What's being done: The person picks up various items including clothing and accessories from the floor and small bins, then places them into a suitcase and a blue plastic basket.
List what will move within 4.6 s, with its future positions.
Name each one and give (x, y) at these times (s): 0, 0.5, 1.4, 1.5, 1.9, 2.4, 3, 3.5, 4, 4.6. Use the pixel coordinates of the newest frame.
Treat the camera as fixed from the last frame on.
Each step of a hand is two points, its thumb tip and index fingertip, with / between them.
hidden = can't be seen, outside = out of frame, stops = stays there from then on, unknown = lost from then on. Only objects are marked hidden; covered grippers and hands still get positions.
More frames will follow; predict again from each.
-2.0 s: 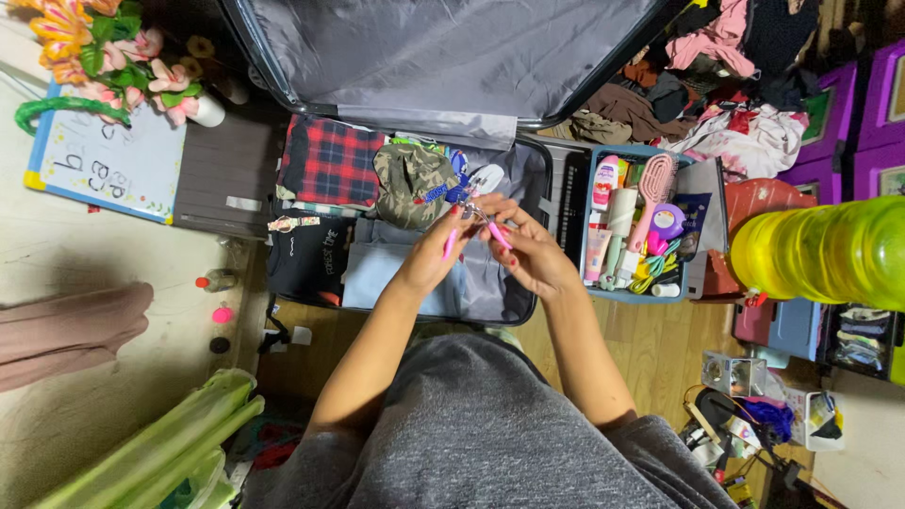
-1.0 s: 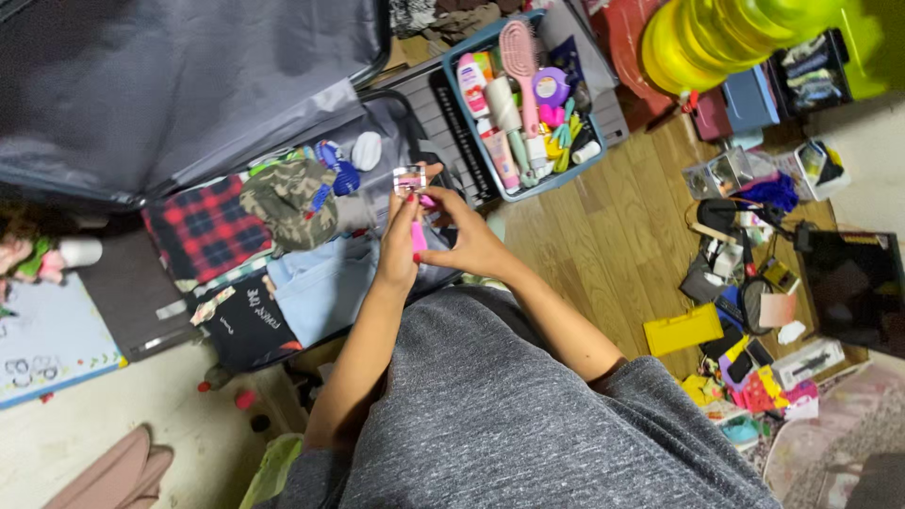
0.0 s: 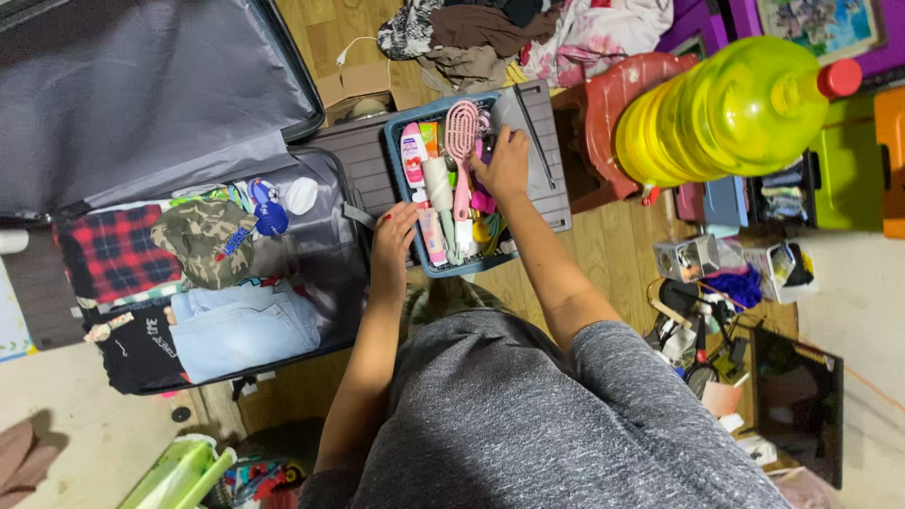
pink eyelash curler: (484, 136) (486, 129) (496, 121) stops
floral wristwatch: (109, 327) (109, 327) (109, 327) (109, 327) (109, 327) (109, 327) (92, 309) (154, 293) (78, 301) (93, 340)
left hand: (387, 217)/(406, 203) (378, 219)/(390, 209) (187, 397)/(189, 374) (160, 421)/(166, 397) (100, 444)/(112, 418) (93, 411)/(108, 389) (90, 331)/(67, 320) (134, 308)/(132, 296) (29, 305)/(50, 289) (42, 359)/(58, 325)
right hand: (472, 157)/(502, 137) (488, 152)/(503, 131) (357, 248)/(356, 234) (334, 259)/(334, 248) (272, 297)/(275, 287) (240, 297)/(243, 290) (143, 304)/(121, 290) (166, 290)/(156, 283) (92, 314)/(86, 303) (102, 368)/(105, 355)

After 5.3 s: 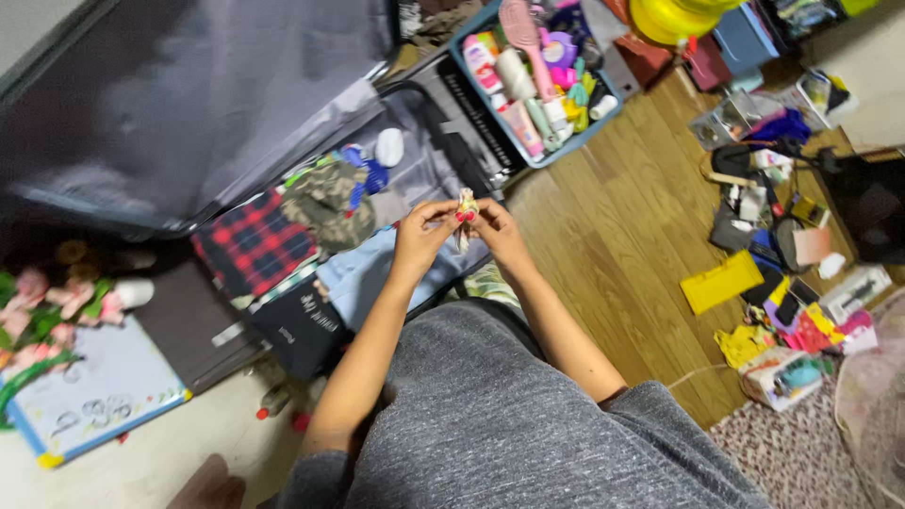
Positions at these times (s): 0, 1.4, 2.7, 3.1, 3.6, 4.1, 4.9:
floral wristwatch: (465, 213) (517, 115) hidden hidden hidden hidden hidden
camouflage cap: (328, 204) (328, 204) (320, 168) (356, 149) (304, 154) (293, 137) (293, 137)
folded light blue denim shorts: (375, 274) (375, 274) (375, 274) (375, 274) (375, 274) (361, 263) (378, 253)
left hand: (456, 218)/(457, 205) (455, 126)/(475, 123) (305, 158)/(290, 155) (368, 195)/(355, 181) (296, 209)/(274, 204) (358, 264)/(343, 235) (374, 248)/(357, 224)
right hand: (469, 215)/(463, 211) (533, 107)/(529, 102) (405, 180)/(402, 176) (386, 167)/(387, 114) (347, 145)/(365, 121) (401, 265)/(405, 226) (436, 188)/(435, 170)

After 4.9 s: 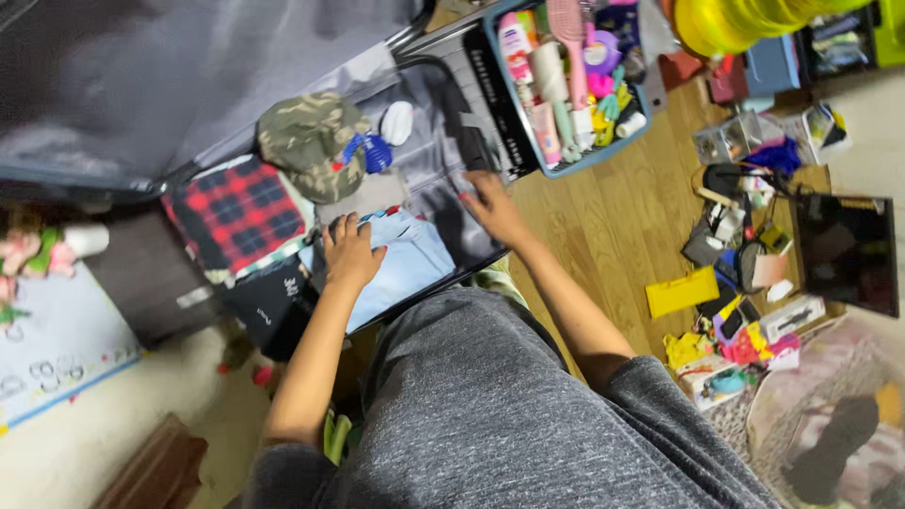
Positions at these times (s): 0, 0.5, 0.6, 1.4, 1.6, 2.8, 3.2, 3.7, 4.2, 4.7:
teal basket of toiletries: (568, 78) (568, 78) (568, 78) (568, 78) (568, 78) (550, 75) (555, 68) (566, 71) (566, 79) (601, 57)
folded light blue denim shorts: (393, 262) (386, 221) stops
left hand: (385, 250)/(369, 220) (497, 156)/(496, 139) (501, 143)/(498, 127) (494, 132)/(482, 122) (484, 134)/(471, 125) (502, 176)/(485, 164) (504, 172)/(486, 157) (504, 165)/(479, 146) (510, 130)/(486, 136) (522, 131)/(510, 123)
right hand: (465, 199)/(466, 177) (645, 138)/(646, 129) (650, 131)/(651, 121) (604, 124)/(609, 101) (593, 134)/(600, 115) (593, 106)/(605, 89) (601, 102)/(608, 91) (618, 108)/(620, 100) (619, 115)/(621, 107) (649, 101)/(651, 84)

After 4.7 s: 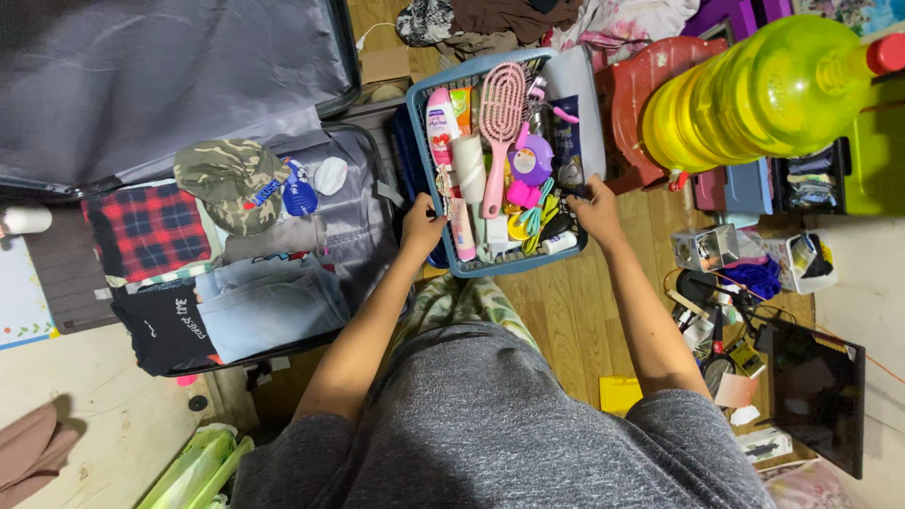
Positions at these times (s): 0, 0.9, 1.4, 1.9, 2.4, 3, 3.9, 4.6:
teal basket of toiletries: (501, 164) (593, 159) (628, 128) (619, 101) (545, 136) (471, 161) (455, 170) (453, 172)
dark blue plastic basket: (407, 163) (452, 172) (470, 185) (515, 197) (551, 165) (601, 122) stops
left hand: (445, 215)/(432, 207) (458, 241)/(458, 257) (448, 262)/(444, 258) (512, 255)/(497, 246) (560, 197)/(542, 191) (563, 194)/(544, 195) (552, 201)/(546, 195) (551, 199)/(556, 201)
right hand: (568, 198)/(569, 182) (656, 197)/(660, 181) (694, 168)/(699, 156) (686, 141)/(690, 122) (620, 160)/(620, 139) (538, 165)/(541, 141) (513, 184)/(517, 158) (507, 185)/(517, 184)

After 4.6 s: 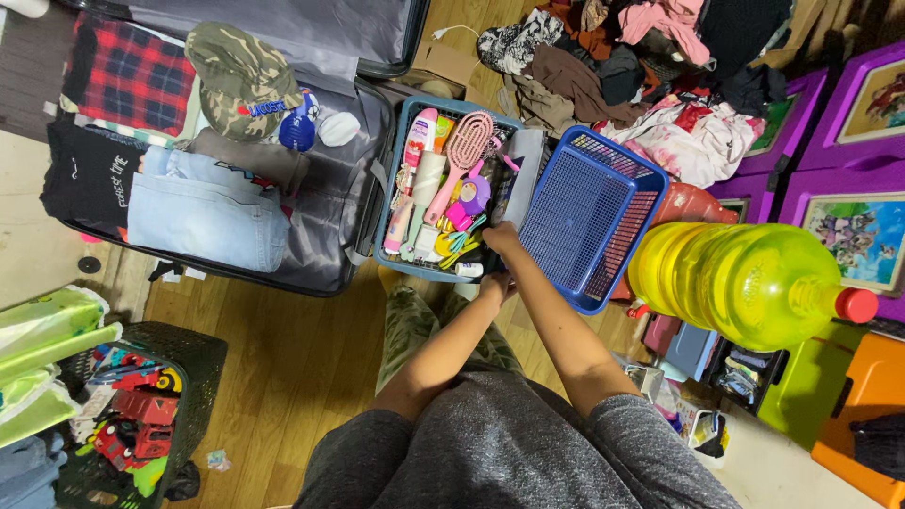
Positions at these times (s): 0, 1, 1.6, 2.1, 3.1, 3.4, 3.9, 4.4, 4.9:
teal basket of toiletries: (445, 191) (426, 197) (427, 194) (432, 205) stops
dark blue plastic basket: (590, 218) (567, 228) (568, 222) (569, 231) (561, 235) stops
left hand: (516, 261)/(520, 265) (386, 267)/(377, 265) (381, 281)/(368, 257) (368, 284)/(367, 276) (172, 328)/(164, 318) (163, 322)/(157, 312) (223, 274)/(224, 264) (238, 252)/(239, 243) (168, 201)/(163, 190)
right hand: (486, 229)/(495, 233) (512, 303)/(504, 291) (517, 305)/(513, 294) (507, 308)/(518, 289) (358, 314)/(371, 299) (352, 316)/(367, 298) (396, 305)/(407, 291) (397, 298)/(411, 280) (313, 245)/(325, 230)

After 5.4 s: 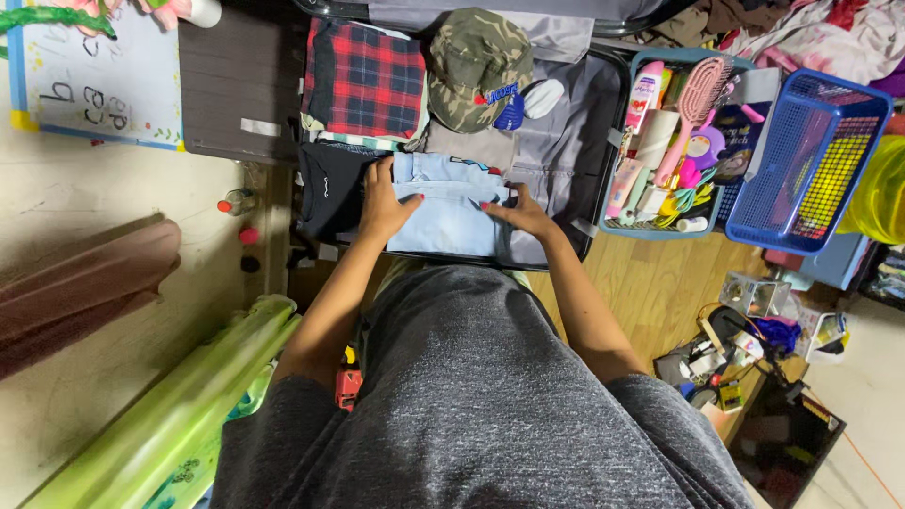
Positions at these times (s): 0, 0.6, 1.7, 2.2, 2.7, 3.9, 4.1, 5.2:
folded light blue denim shorts: (448, 205) (443, 215) (465, 118) (493, 155) (671, 186) (786, 233) (811, 217) (804, 157)
left hand: (419, 197)/(390, 157) (413, 214)/(393, 170) (302, 76)/(394, 41) (428, 156)/(469, 147) (579, 185)/(600, 178) (719, 243)/(725, 211) (737, 227)/(742, 197) (753, 235)/(740, 195)
right hand: (485, 210)/(511, 182) (476, 235)/(497, 208) (545, 189)/(534, 156) (556, 228)/(558, 187) (632, 257)/(671, 209) (793, 261)/(806, 235) (822, 246)/(842, 220) (830, 140)/(795, 129)

